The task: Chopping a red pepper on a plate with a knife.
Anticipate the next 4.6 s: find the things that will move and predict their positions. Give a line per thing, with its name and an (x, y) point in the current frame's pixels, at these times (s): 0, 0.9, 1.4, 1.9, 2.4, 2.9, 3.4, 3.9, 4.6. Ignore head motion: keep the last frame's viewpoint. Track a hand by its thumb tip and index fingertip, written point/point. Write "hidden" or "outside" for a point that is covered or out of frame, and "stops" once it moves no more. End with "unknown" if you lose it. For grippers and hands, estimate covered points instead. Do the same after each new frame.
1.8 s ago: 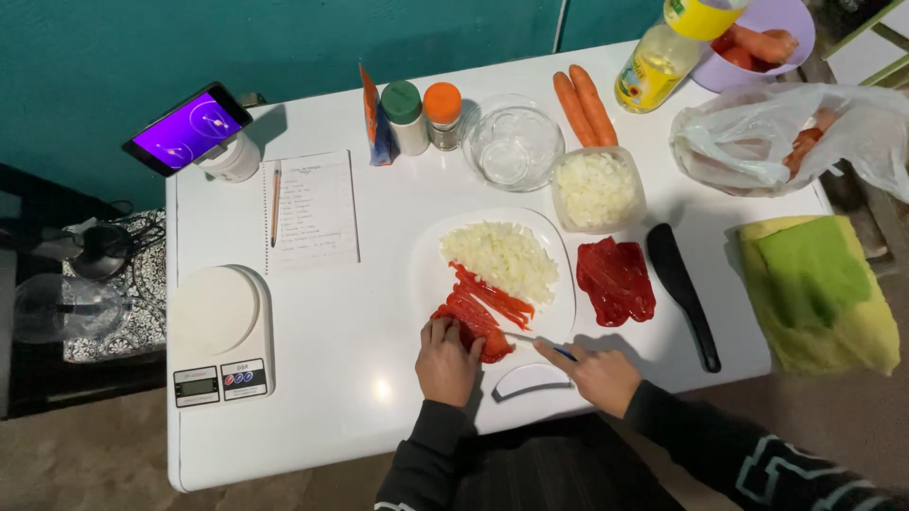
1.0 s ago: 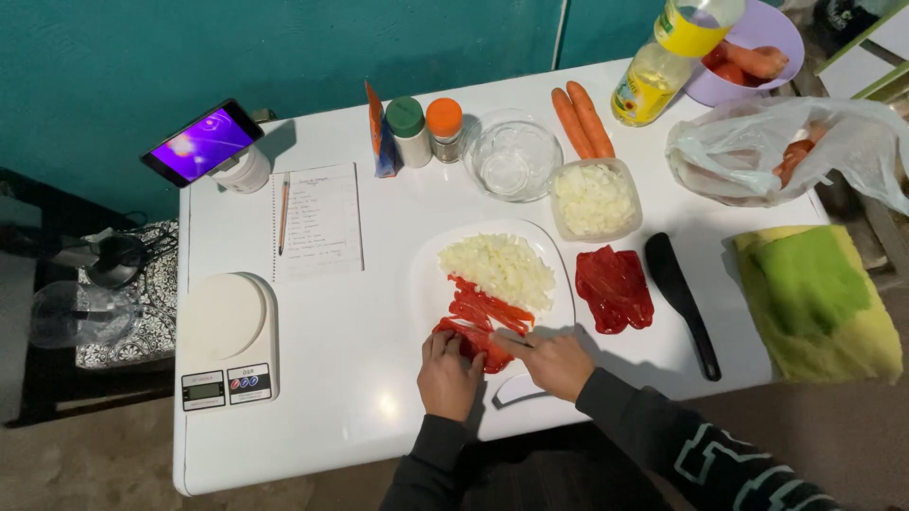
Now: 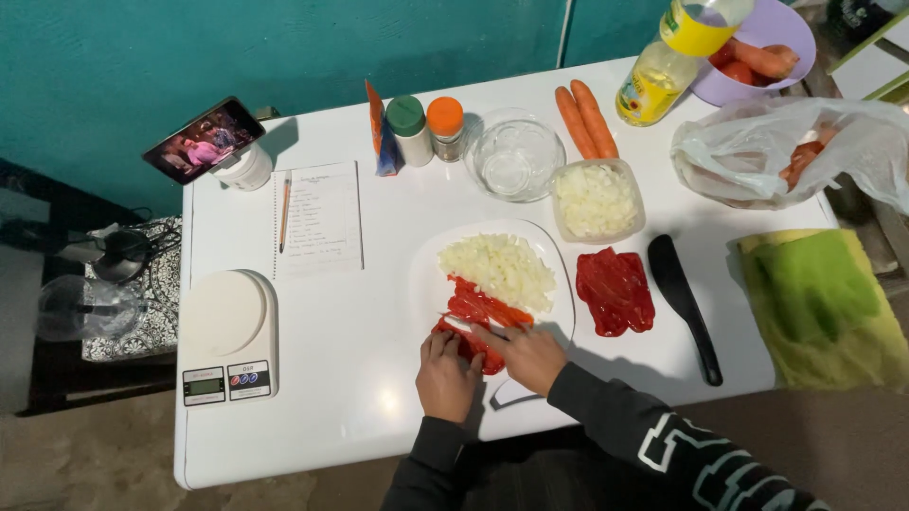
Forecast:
blue-handled knife: (479, 329) (525, 342) (493, 331) (507, 344) (548, 366) (503, 341) (481, 328) (539, 364) (492, 334)
left hand: (479, 357)/(457, 340) (483, 350)/(461, 326) (483, 356)/(455, 321) stops
right hand: (511, 352)/(474, 324) (555, 366)/(520, 332) (509, 369)/(482, 324) (526, 376)/(495, 329) (583, 398)/(539, 353) (536, 369)/(502, 335) (501, 360)/(475, 319) (572, 393)/(527, 351) (517, 369)/(489, 325)

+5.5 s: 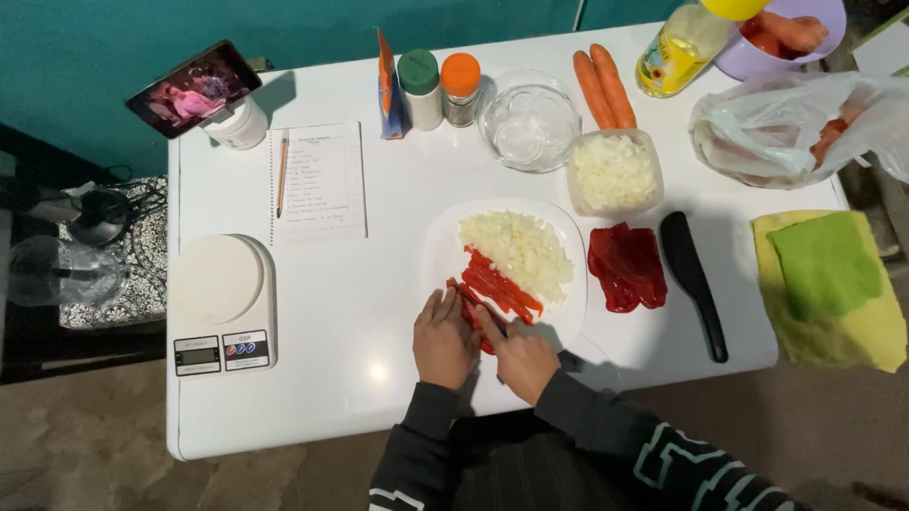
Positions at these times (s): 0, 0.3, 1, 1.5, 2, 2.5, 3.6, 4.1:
blue-handled knife: (491, 315) (515, 336) (563, 355) (488, 313) (512, 340) (557, 369) (513, 345) (529, 356)
left hand: (475, 336)/(466, 307) (478, 335)/(457, 295) (478, 333)/(456, 294) (474, 336)/(455, 298) (477, 333)/(456, 299) (476, 331)/(453, 296) (470, 329)/(458, 300) (503, 369)/(493, 346)
right hand: (505, 351)/(484, 302) (534, 370)/(507, 324) (608, 387)/(557, 351) (501, 347)/(483, 302) (533, 373)/(504, 328) (588, 401)/(549, 357) (529, 377)/(502, 327) (548, 393)/(518, 342)

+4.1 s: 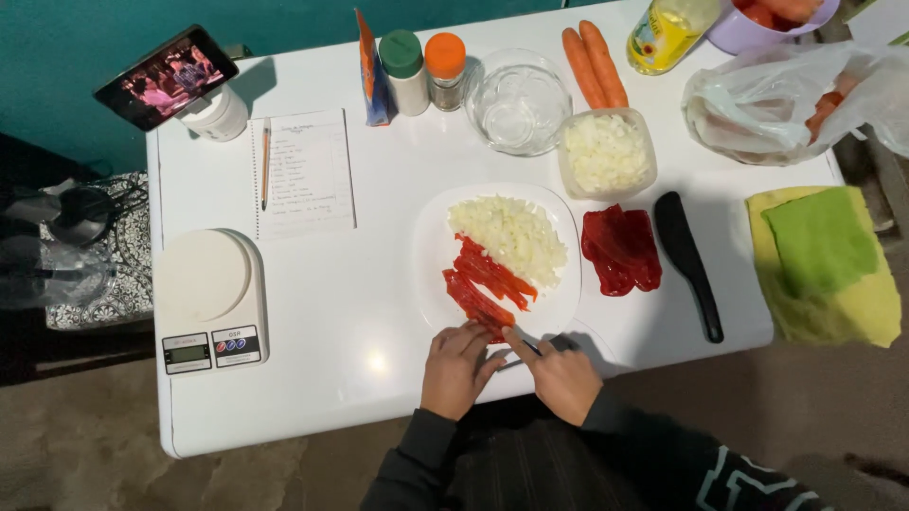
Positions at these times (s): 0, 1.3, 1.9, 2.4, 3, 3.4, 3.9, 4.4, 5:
blue-handled knife: (523, 339) (539, 342) (516, 336) (512, 340) (509, 337) (510, 335) (540, 329) (556, 335) (553, 291)
red pepper piece with curled tip: hidden (485, 347) (474, 345) (418, 319) (424, 252) (423, 236) stops
left hand: (497, 353)/(486, 331) (487, 352)/(482, 341) (478, 354)/(472, 343) (418, 329)/(415, 318) (416, 259)/(418, 249) (415, 251)/(423, 243) (474, 309)/(498, 269) (481, 316)/(497, 279) (477, 321)/(487, 296)
right hand: (543, 375)/(511, 325) (577, 374)/(536, 331) (546, 374)/(512, 327) (536, 373)/(504, 330) (538, 369)/(511, 331) (530, 366)/(511, 329) (553, 359)/(540, 318) (565, 369)/(555, 328) (567, 310)/(544, 283)

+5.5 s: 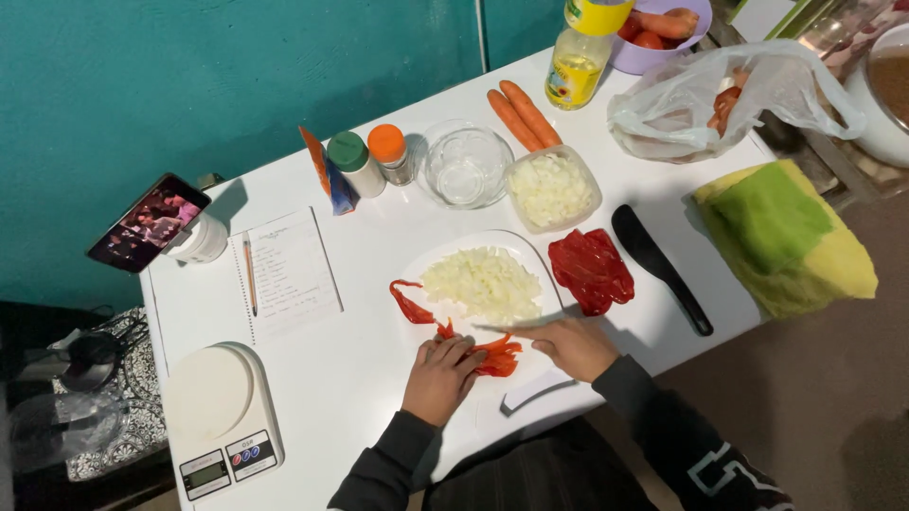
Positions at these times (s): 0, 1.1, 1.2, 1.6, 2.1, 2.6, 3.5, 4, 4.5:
blue-handled knife: (516, 331) (523, 348) (524, 352) (535, 364) (531, 376) (526, 359) (530, 343) (514, 336) (524, 347)
sliced red pepper: (479, 353) (462, 348) stops
left hand: (474, 374)/(481, 350) (485, 357)/(477, 327) (480, 357)/(473, 325) (491, 352)/(483, 331) (502, 355)/(484, 331) (495, 344)/(487, 338) (492, 339)/(475, 326) stops
right hand: (533, 348)/(508, 331) (541, 377)/(522, 346) (543, 377)/(521, 344) (548, 390)/(541, 355) (539, 398)/(527, 364) (543, 391)/(520, 356) (561, 371)/(531, 340) (543, 362)/(511, 328) (559, 368)/(522, 340)

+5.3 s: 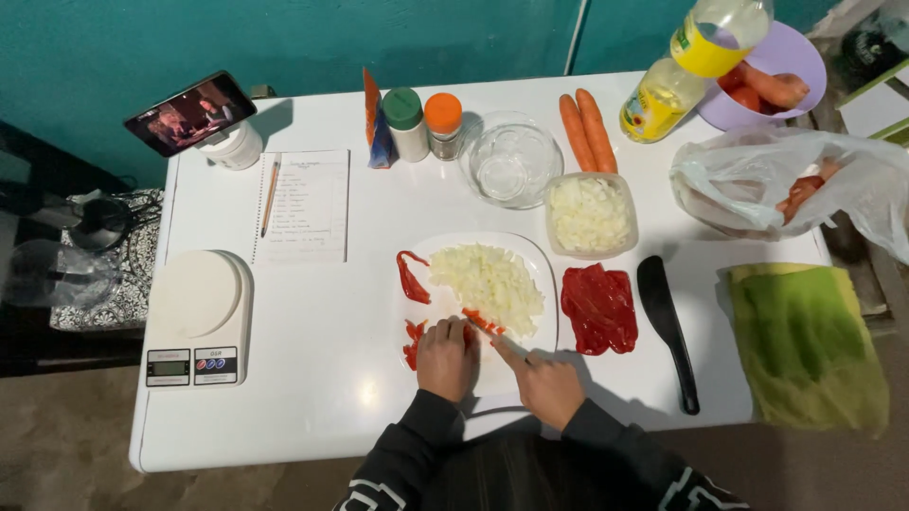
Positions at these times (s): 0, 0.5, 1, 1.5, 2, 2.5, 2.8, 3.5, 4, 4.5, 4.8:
blue-handled knife: (504, 343) (502, 349) (505, 350) (499, 352) (488, 345) (505, 358) (491, 321) (477, 340) (502, 358) (508, 352) (509, 354)
left hand: (475, 339)/(460, 326) (472, 338)/(463, 335) (470, 337)/(462, 333) (465, 342)/(455, 333) (466, 339)/(457, 340) (464, 339)/(457, 334) (466, 344)/(456, 336) (465, 347)/(455, 346) (462, 344)/(454, 341) stops
right hand: (530, 381)/(502, 340) (524, 387)/(495, 347) (525, 381)/(499, 346) (521, 381)/(497, 343) (504, 375)/(481, 335) (527, 391)/(496, 350) (509, 353)/(485, 318) (497, 375)/(473, 335) (525, 391)/(495, 353) (535, 377)/(507, 342) (535, 381)/(512, 346)

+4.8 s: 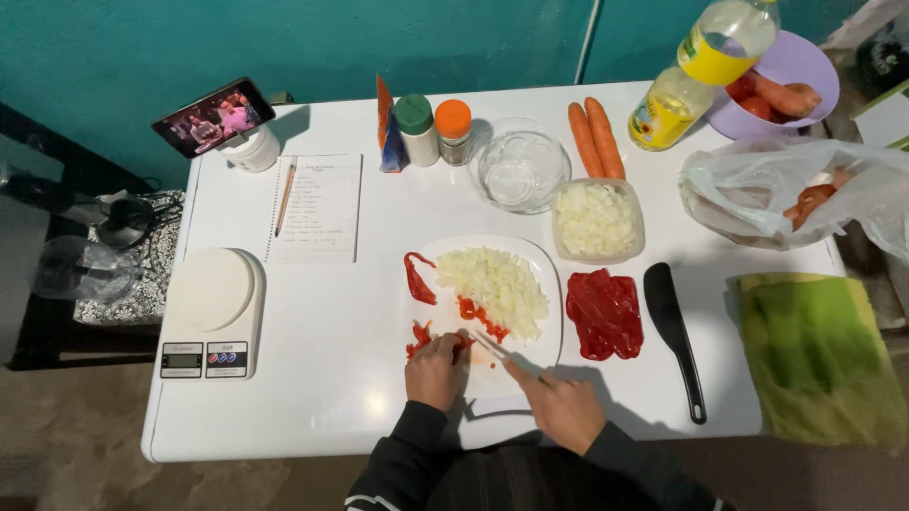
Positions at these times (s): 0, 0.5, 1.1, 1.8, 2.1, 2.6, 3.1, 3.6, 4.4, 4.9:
blue-handled knife: (513, 359) (493, 356) (490, 354) (512, 343) (507, 359) (492, 364) (503, 368) (509, 367) (511, 351) (498, 353)
right hand: (538, 387)/(516, 351) (510, 396)/(489, 354) (507, 383)/(485, 348) (537, 377)/(509, 343) (529, 389)/(506, 351) (509, 402)/(484, 360) (521, 405)/(493, 364) (534, 406)/(503, 362) (533, 385)/(512, 345) (516, 387)/(495, 345)

